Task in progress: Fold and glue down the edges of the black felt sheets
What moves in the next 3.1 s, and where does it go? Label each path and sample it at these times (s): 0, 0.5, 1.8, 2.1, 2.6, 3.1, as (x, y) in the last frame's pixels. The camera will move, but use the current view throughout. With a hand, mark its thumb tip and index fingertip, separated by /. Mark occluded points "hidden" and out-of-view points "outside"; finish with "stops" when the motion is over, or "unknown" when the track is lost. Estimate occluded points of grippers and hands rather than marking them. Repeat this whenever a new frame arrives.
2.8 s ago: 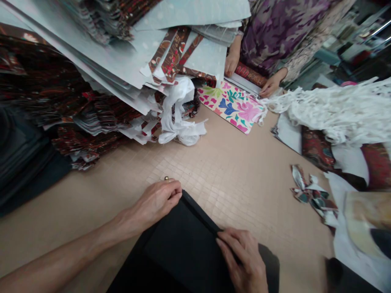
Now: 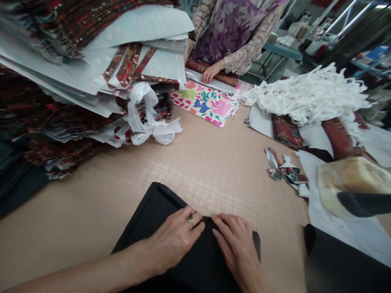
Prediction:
black felt sheet: (195, 248) (196, 260) (197, 260) (201, 259) (204, 257) (199, 251)
left hand: (196, 233)/(206, 228) (201, 234)/(205, 228) (195, 237)/(206, 228) (194, 239)/(210, 229) (188, 234)/(209, 228) (228, 252)/(240, 238)
right hand: (219, 230)/(212, 219) (220, 234)/(215, 234) (229, 236)/(215, 228) (245, 243)/(232, 232) (262, 253)/(246, 233) (261, 249)/(247, 232)

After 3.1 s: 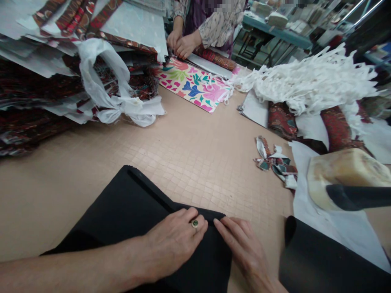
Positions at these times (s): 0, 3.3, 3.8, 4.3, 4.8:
black felt sheet: (162, 240) outside hidden hidden hidden
black felt sheet: hidden outside (137, 248) (154, 244) outside
left hand: (194, 242)/(209, 228) outside (122, 194)/(127, 197) unknown
right hand: (231, 240)/(218, 222) outside (163, 246)/(162, 233) (119, 227)/(136, 209) (143, 250)/(139, 243)

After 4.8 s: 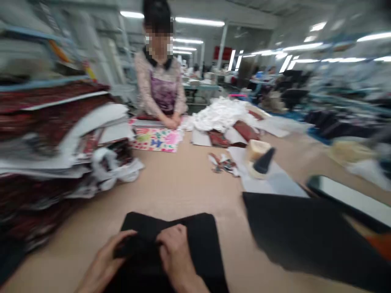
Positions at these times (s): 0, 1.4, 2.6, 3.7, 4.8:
black felt sheet: (162, 256) (115, 251) (126, 254) (114, 247) (134, 252)
right hand: (153, 241)/(149, 240) (136, 237)/(133, 243) (165, 221)/(164, 205) (136, 226)/(125, 219) (168, 232)/(160, 229)

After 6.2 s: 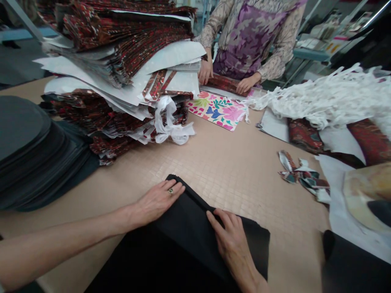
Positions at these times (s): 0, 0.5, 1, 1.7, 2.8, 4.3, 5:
black felt sheet: (195, 232) (206, 242) (212, 243) (214, 239) (207, 245) outside hidden
black felt sheet: hidden hidden hidden hidden hidden (181, 237) (176, 229)
left hand: (171, 195)/(184, 188) (202, 219)/(211, 214) (207, 220)/(221, 215) (230, 230)/(248, 224) (196, 219)/(214, 211) outside (166, 200)/(171, 207)
right hand: (219, 225)/(207, 213) (233, 225)/(224, 217) (257, 235)/(244, 221) (280, 244)/(263, 226) (275, 258)/(262, 233) outside/(197, 273) (188, 215)/(198, 196)

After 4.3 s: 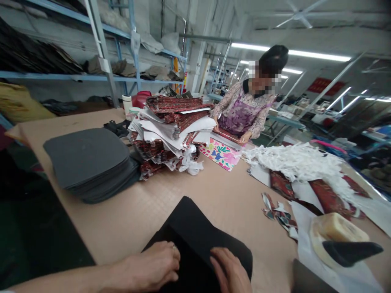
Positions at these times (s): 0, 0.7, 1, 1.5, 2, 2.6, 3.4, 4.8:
black felt sheet: (199, 232) (195, 228) (193, 224) (200, 231) (192, 218) (188, 216) (190, 221) (201, 236)
left hand: (178, 271)/(183, 267) (189, 209)/(190, 215) (190, 215)/(189, 196) (191, 214)/(193, 213) (196, 197)/(194, 202) (192, 197)/(191, 202) (192, 197)/(190, 202) (188, 208)/(200, 207)
right hand: (210, 263)/(207, 258) (202, 221)/(209, 210) (202, 217)/(200, 213) unknown

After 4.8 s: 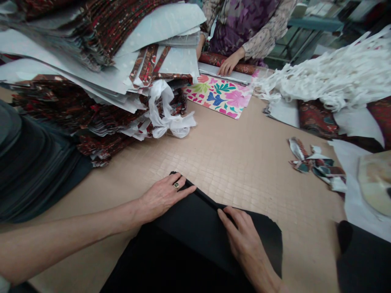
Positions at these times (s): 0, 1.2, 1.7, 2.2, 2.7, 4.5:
black felt sheet: (199, 232) (210, 242) (222, 246) (223, 243) (226, 242) hidden
left hand: (175, 192)/(194, 187) (207, 219)/(220, 210) (213, 221)/(230, 213) (213, 223)/(231, 214) (218, 222)/(233, 215) (171, 186)/(184, 179)
right hand: (232, 225)/(217, 211) (238, 222)/(231, 209) (248, 226)/(235, 215) (293, 241)/(281, 225) (297, 241)/(279, 224) unknown

